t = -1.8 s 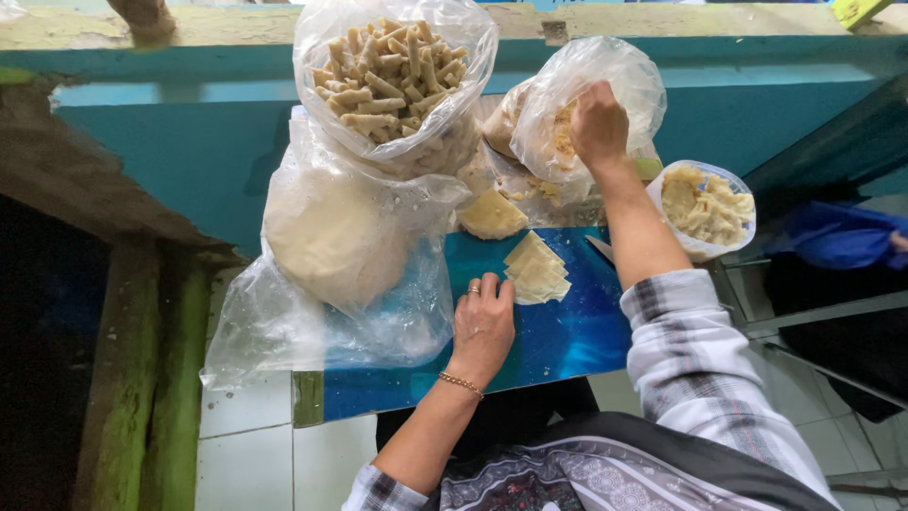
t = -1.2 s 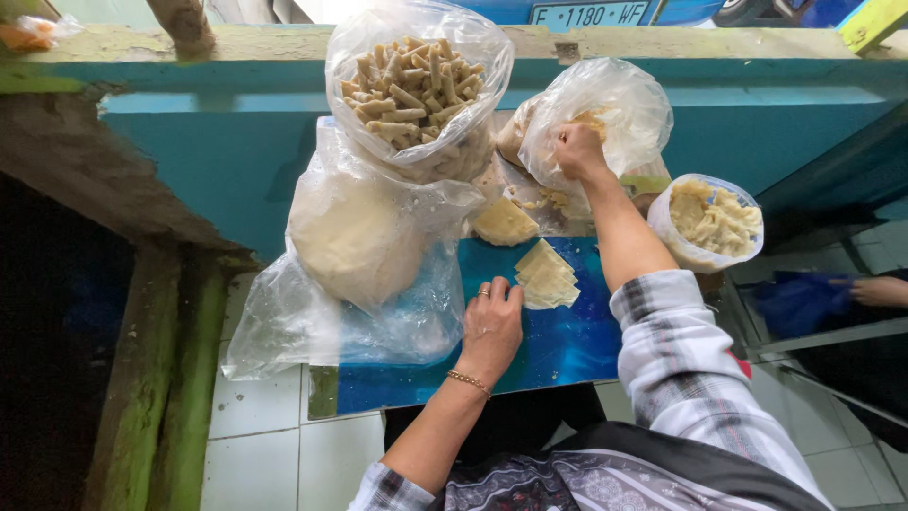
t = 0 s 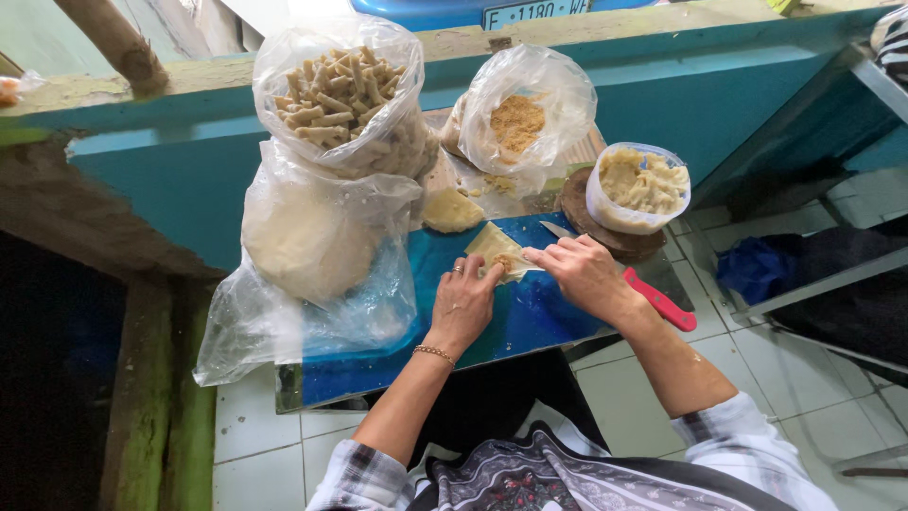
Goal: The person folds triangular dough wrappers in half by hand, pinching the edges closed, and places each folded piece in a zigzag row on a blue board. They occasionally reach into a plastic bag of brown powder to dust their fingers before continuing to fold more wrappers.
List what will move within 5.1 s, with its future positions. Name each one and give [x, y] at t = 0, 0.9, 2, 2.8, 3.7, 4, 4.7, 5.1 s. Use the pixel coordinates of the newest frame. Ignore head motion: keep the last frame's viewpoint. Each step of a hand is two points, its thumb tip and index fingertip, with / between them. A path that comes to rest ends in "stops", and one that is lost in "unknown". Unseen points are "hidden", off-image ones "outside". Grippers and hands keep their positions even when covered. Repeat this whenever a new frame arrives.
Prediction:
small white plastic spoon: [515, 260] [534, 204] [519, 133] stops
triangular dough wrapper: [499, 255] [496, 260] [494, 259] [495, 259] [500, 261] [500, 260] [494, 257] [511, 302]
left hand: [490, 287]/[499, 270] [472, 281]/[473, 273] [481, 269]/[472, 265] [479, 276]/[477, 268] [492, 276]/[487, 267] [493, 281]/[489, 268] [480, 274]/[483, 266] [479, 287]/[483, 279]
right hand: [552, 268]/[528, 252] [570, 211]/[557, 200] [511, 269]/[520, 258] [526, 277]/[508, 268] [524, 274]/[531, 268] [513, 276]/[517, 266] [508, 277]/[501, 270] [525, 315]/[523, 310]

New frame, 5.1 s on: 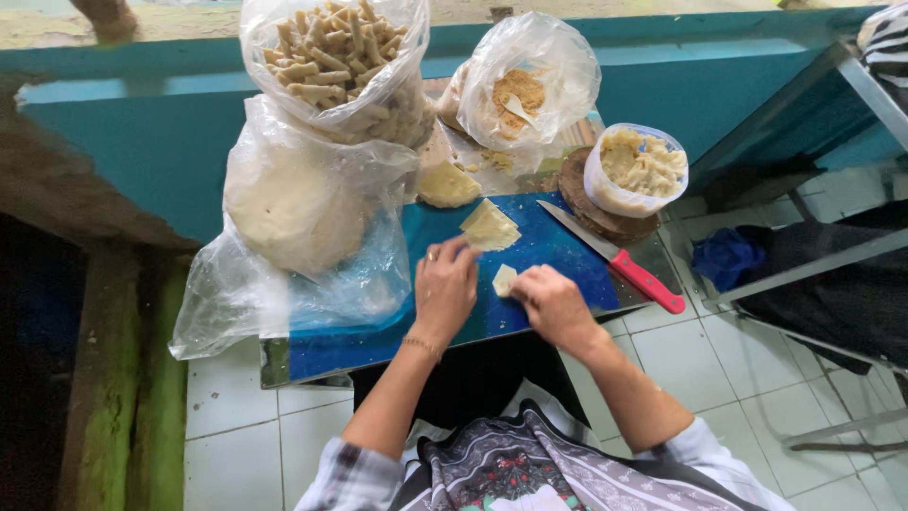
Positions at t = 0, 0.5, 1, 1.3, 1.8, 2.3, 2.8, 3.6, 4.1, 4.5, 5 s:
small white plastic spoon: [518, 109] [518, 109] [518, 109] [518, 109] [518, 109] [518, 109] [518, 109] [518, 109] [530, 114] [540, 117] [510, 231]
left hand: [473, 265]/[477, 256] [497, 310]/[496, 306] [500, 307]/[496, 305] [500, 300]/[499, 298] [501, 290]/[496, 292] [501, 293]/[497, 291] [488, 279]/[489, 264] [472, 243]/[464, 242] [474, 235]/[469, 236] [471, 234]/[467, 234] [478, 246]/[487, 234]
right hand: [518, 294]/[516, 289] [510, 315]/[510, 303] [507, 298]/[512, 292] [509, 302]/[513, 297] [511, 304]/[515, 296] [513, 294]/[514, 287] [507, 302]/[504, 273] [525, 101]/[541, 103] [510, 115]/[508, 114] [551, 114]/[554, 119] [525, 228]/[524, 225]

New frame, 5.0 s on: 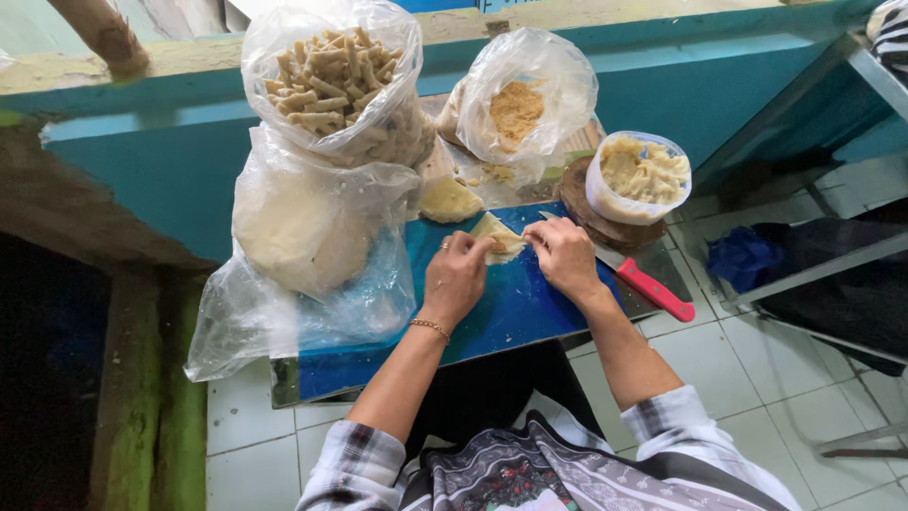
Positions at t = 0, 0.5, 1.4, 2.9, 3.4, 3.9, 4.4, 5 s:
small white plastic spoon: [514, 243] [514, 240] [503, 115] stops
triangular dough wrapper: [498, 240] [498, 237] [499, 241] [493, 236] [492, 240] [513, 306] stops
left hand: [482, 259]/[490, 247] [492, 267]/[500, 252] [481, 254]/[474, 253] [487, 259]/[486, 255] [472, 251]/[476, 245] [481, 278]/[486, 270] [506, 318]/[501, 317] [513, 315]/[506, 319]
right hand: [529, 239]/[527, 236] [530, 240]/[526, 234] [527, 178]/[535, 176] [499, 261]/[500, 249] [516, 258]/[506, 253] [519, 325]/[521, 320] stops

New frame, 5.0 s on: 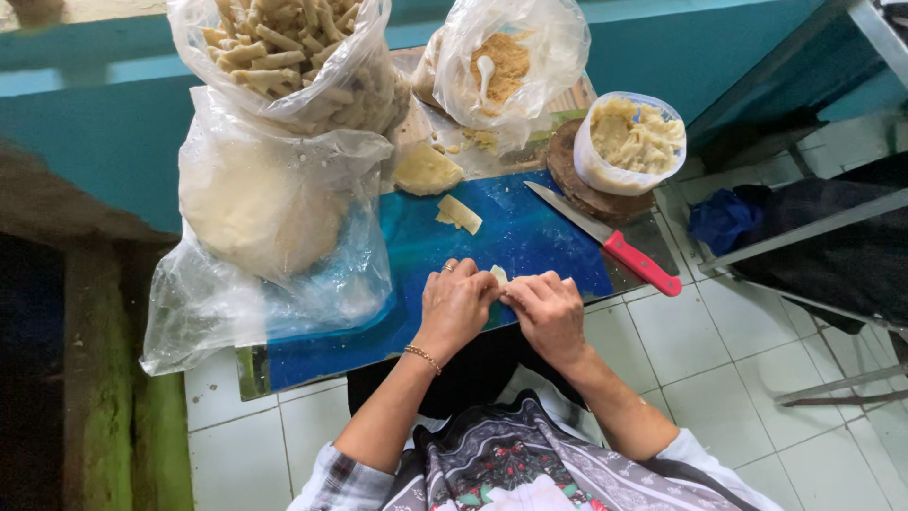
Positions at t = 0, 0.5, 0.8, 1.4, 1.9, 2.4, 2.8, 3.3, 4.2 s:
triangular dough wrapper: [458, 214] [458, 214] [458, 214] [458, 214] [458, 212] [459, 209] [469, 201] [495, 228] [490, 250]
left hand: [496, 292]/[489, 295] [497, 288]/[494, 287] [488, 288]/[496, 278] [453, 261]/[460, 256] [441, 241]/[444, 226] [431, 230]/[440, 210] [438, 227]/[444, 209] [477, 259]/[474, 240] [486, 289]/[474, 268]
right hand: [503, 299]/[506, 292] [503, 297]/[506, 288] [513, 290]/[505, 275] [473, 162]/[468, 142] [461, 229]/[467, 209] [479, 213]/[479, 211] [492, 194]/[493, 194] [554, 217]/[561, 193] [599, 175]/[616, 157]

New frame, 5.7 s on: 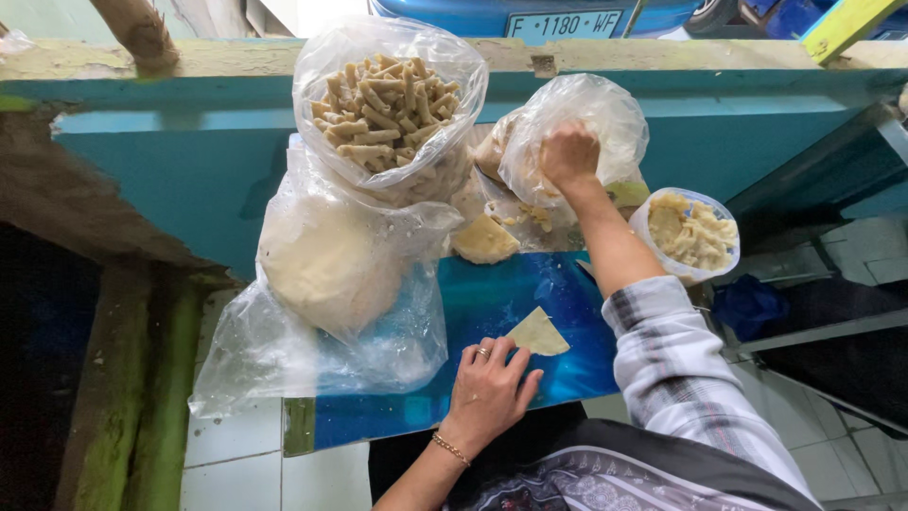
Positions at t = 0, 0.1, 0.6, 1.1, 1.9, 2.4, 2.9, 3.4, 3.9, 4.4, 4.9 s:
small white plastic spoon: hidden hidden [562, 156] [550, 322] [567, 219] [557, 140] stops
left hand: [538, 377]/[525, 359] [537, 375]/[525, 361] [532, 370]/[522, 357] [525, 365]/[520, 358] [530, 356]/[537, 335] [508, 340]/[501, 332] [512, 337]/[504, 334] [526, 362]/[526, 341] [521, 337]/[522, 333] stops
right hand: [544, 136]/[550, 139] [542, 150]/[543, 153] [579, 160]/[573, 157] [572, 324]/[571, 316] [595, 232]/[592, 227] [548, 301]/[562, 304] [547, 342]/[559, 333] [537, 359]/[542, 336] [532, 342]/[540, 335] [533, 341]/[534, 336] [539, 347]/[542, 340]

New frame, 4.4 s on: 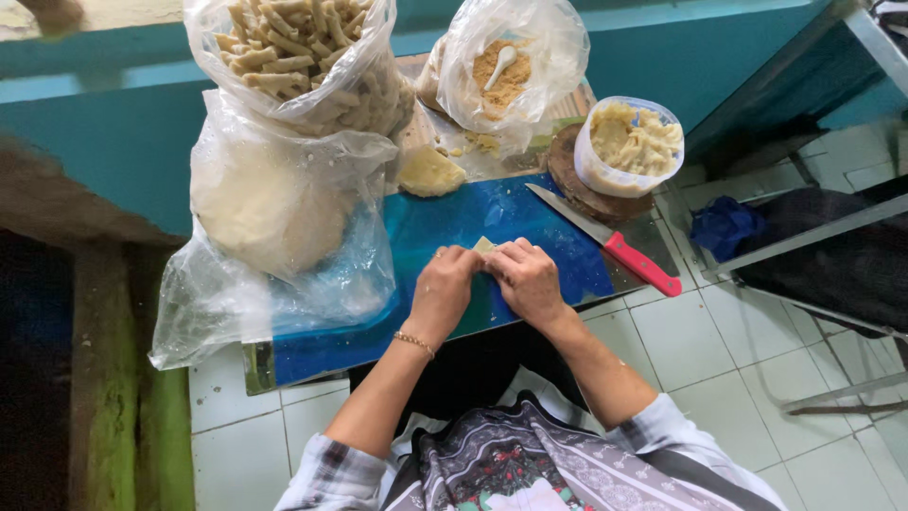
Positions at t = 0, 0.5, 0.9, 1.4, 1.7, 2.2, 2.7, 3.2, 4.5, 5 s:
triangular dough wrapper: [484, 250] [489, 260] [489, 255] [490, 253] [490, 252] [472, 210] hidden hidden hidden hidden
triangular dough wrapper: hidden hidden hidden hidden hidden hidden hidden hidden [472, 283] [484, 313]
left hand: [473, 268]/[478, 266] [478, 265]/[476, 265] [480, 270]/[477, 270] [474, 249]/[477, 251] [477, 266]/[484, 259] [468, 219]/[463, 211] [477, 235]/[468, 240] [452, 220]/[449, 202] [459, 285]/[471, 284] [484, 319]/[475, 310]
right hand: [490, 270]/[489, 264] [495, 275]/[497, 267] [490, 266]/[495, 260] [498, 259]/[497, 254] [501, 282]/[498, 257] [487, 214]/[482, 200] [437, 122]/[435, 119] [436, 158]/[441, 153] [486, 303]/[489, 285] [502, 308]/[495, 308]

